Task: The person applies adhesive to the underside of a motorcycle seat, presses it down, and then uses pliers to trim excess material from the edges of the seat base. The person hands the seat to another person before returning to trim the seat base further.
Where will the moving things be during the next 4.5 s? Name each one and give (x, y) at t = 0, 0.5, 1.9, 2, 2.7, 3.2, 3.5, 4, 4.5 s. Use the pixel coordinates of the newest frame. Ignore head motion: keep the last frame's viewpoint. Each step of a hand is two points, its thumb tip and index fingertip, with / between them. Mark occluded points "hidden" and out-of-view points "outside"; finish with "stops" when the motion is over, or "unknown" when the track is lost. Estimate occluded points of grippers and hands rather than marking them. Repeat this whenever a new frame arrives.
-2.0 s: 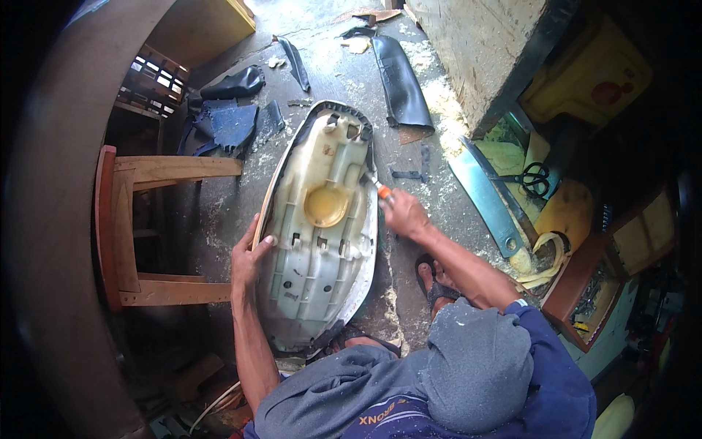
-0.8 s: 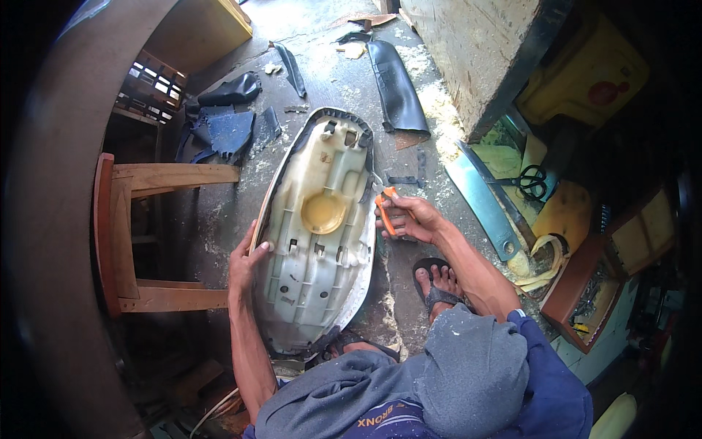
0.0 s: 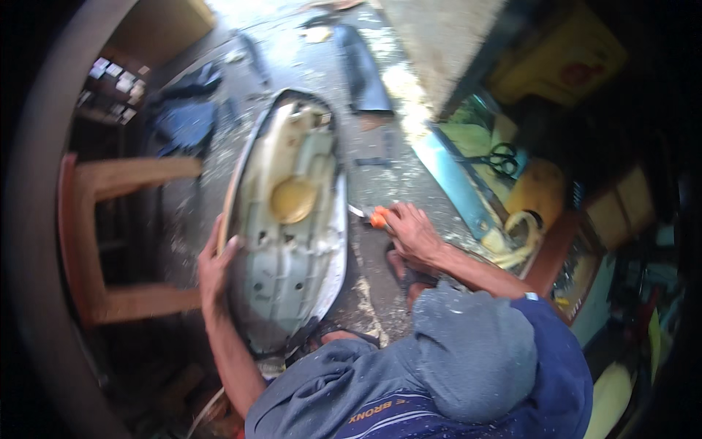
motorcycle seat with white plastic base: (287, 225) (254, 208) (263, 239) stops
orange-handled pliers: (376, 217) (423, 190) stops
scissor blade with orange loop handle: hidden (451, 301) hidden hidden (455, 258) (390, 227) (354, 198) (346, 211) (347, 217)
left hand: (236, 240)/(220, 217) (188, 252)/(173, 223) (224, 259)/(200, 241) (224, 258)/(200, 241) (226, 255)/(204, 236) (228, 258)/(205, 240) (225, 260)/(204, 244) stops
right hand: (392, 239)/(384, 218) (512, 273)/(510, 271) (401, 256)/(411, 245) (399, 253)/(410, 241) (456, 265)/(460, 265) (403, 231)/(400, 227) (326, 200)/(329, 198) (321, 197)/(322, 202) (322, 211)/(326, 212)

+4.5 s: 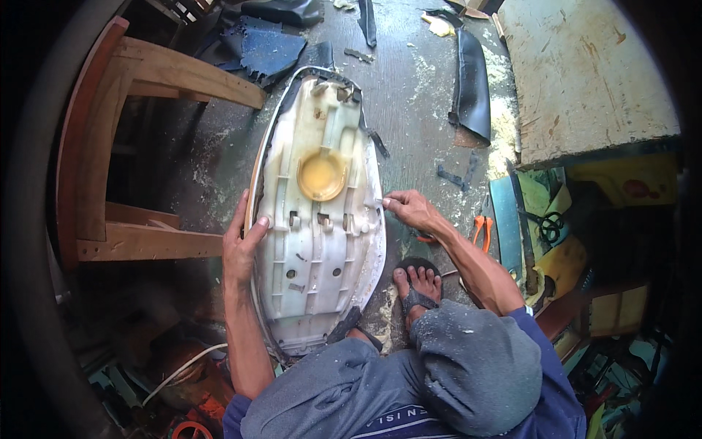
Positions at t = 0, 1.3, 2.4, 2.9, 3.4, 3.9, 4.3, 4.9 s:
orange-handled pliers: (483, 223) (483, 223) (409, 234) (413, 225) (406, 246) (395, 228) (393, 223) (392, 206)
scissor blade with orange loop handle: (411, 223) (431, 246) hidden hidden hidden hidden hidden hidden
left hand: (267, 218)/(248, 188) (277, 222)/(254, 194) (287, 224)/(258, 191) (285, 224)/(257, 192) stops
right hand: (385, 204)/(384, 205) (396, 242)/(395, 238) (427, 244)/(426, 235) (428, 239)/(426, 225) (407, 257)/(407, 257) (397, 243)/(405, 229) (394, 227)/(408, 227) (392, 221)/(400, 216)

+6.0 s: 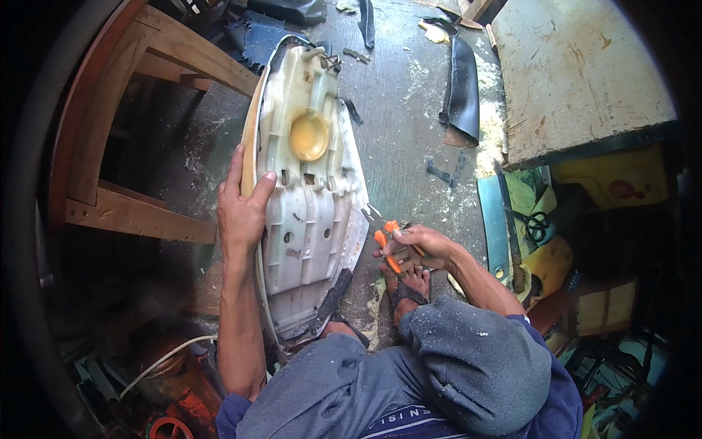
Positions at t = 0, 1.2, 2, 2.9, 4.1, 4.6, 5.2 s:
orange-handled pliers: (385, 233) (384, 241) (379, 241) (384, 225) (395, 219) (381, 239) (391, 233)
left hand: (271, 177)/(243, 148) (266, 176)/(238, 150) (266, 175)/(237, 149) (272, 176)/(240, 147) (311, 181)/(263, 147) (292, 178)/(252, 149) (281, 186)/(245, 152)
right hand: (395, 231)/(388, 252) (389, 243)/(383, 258) (379, 244)/(372, 256) (382, 237)/(385, 245) (405, 241)/(407, 232) (381, 246)/(383, 253) (393, 252)/(394, 251)

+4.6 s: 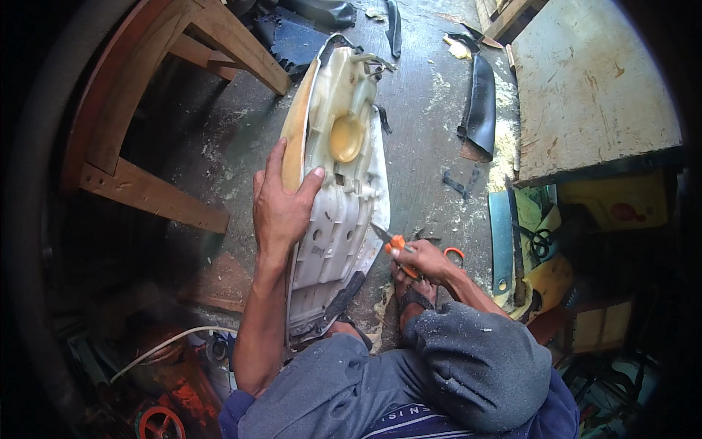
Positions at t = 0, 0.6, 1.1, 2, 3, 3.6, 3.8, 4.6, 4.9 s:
motorcycle seat with white plastic base: (336, 182) (335, 185) (335, 186) (333, 189) (313, 197) (320, 226) stops
orange-handled pliers: (394, 243) (403, 239) (400, 259) (398, 256) (403, 239) (411, 233) (415, 224) (584, 164) (484, 221)
left hand: (320, 174)/(281, 140) (307, 180)/(272, 143) (308, 182)/(274, 146) (305, 182)/(271, 146) (257, 202)/(245, 154) (255, 203)/(245, 192) (251, 203)/(245, 195) (375, 258)/(377, 211) (374, 252)/(381, 213)
right hand: (394, 249)/(394, 257) (404, 257)/(404, 256) (401, 271)/(407, 259) (398, 270)/(401, 272) (402, 258)/(398, 252) (422, 231)/(408, 252) (422, 216)/(409, 235) (562, 171)/(543, 165) (480, 228)/(490, 227)

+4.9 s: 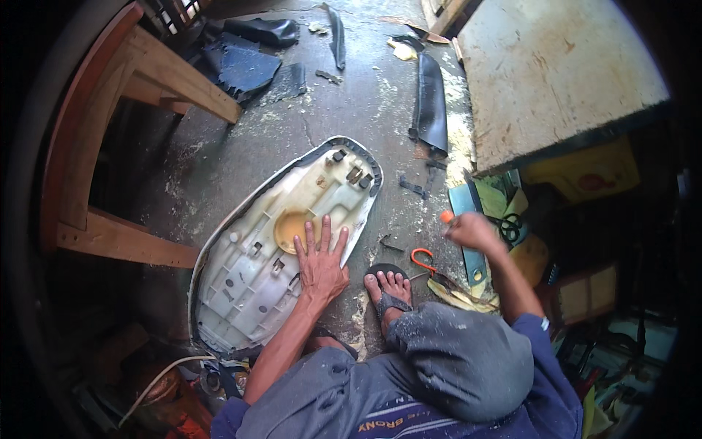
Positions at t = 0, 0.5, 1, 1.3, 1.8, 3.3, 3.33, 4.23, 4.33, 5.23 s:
orange-handled pliers: (448, 217) (391, 223) (396, 237) (442, 209) (442, 209) (442, 209) (442, 209) (442, 209) (442, 209) (412, 231)
scissor blade with orange loop handle: (431, 268) (429, 266) (428, 265) (427, 264) (442, 251) (388, 244) (388, 243) (383, 236) (380, 234) (431, 272)
left hand: (342, 265)/(343, 227) (342, 268)/(348, 232) (356, 253)/(374, 226) (354, 252)/(365, 226) (286, 214)/(268, 198) (245, 233)/(238, 225) (245, 233)/(238, 225) (243, 225)/(239, 222) (243, 224)/(241, 221) (246, 230)/(237, 224)
right hand: (444, 226)/(454, 222) (397, 244)/(398, 232) (396, 232)/(388, 241) (431, 253)/(439, 241) (444, 259)/(445, 247) (383, 260)/(375, 241) (384, 256)/(376, 239) (381, 243)/(377, 232) (381, 249)/(373, 231) (411, 244)/(416, 237)

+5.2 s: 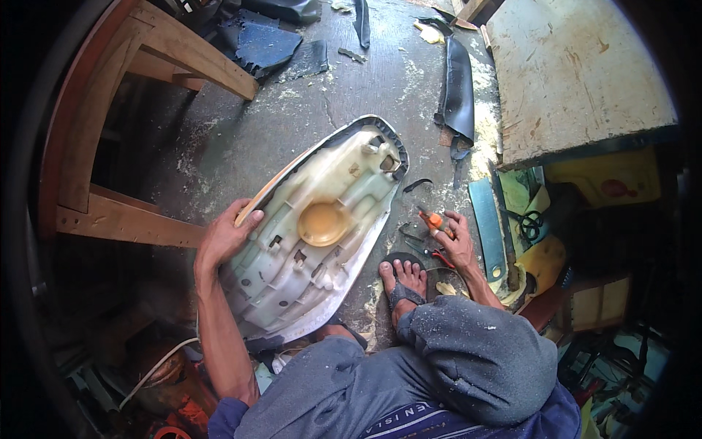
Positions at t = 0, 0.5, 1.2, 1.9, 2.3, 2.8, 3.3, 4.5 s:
orange-handled pliers: (433, 221) (414, 224) (418, 232) (400, 246) (419, 212) (466, 197) stops
scissor blade with orange loop handle: (448, 263) (448, 263) (448, 263) (448, 263) (448, 263) (434, 258) (430, 231) (426, 196)
left hand: (261, 212)/(251, 204) (263, 212)/(252, 203) (265, 213)/(256, 204) (265, 211)/(254, 202) (260, 206)/(252, 202) (252, 194)/(237, 205) stops
right hand: (431, 234)/(437, 226) (411, 248)/(406, 224) (415, 239)/(410, 245) (407, 240)/(403, 250) (416, 223)/(415, 228) (428, 264)/(427, 248) (433, 239)/(433, 229) (427, 201)/(420, 189)

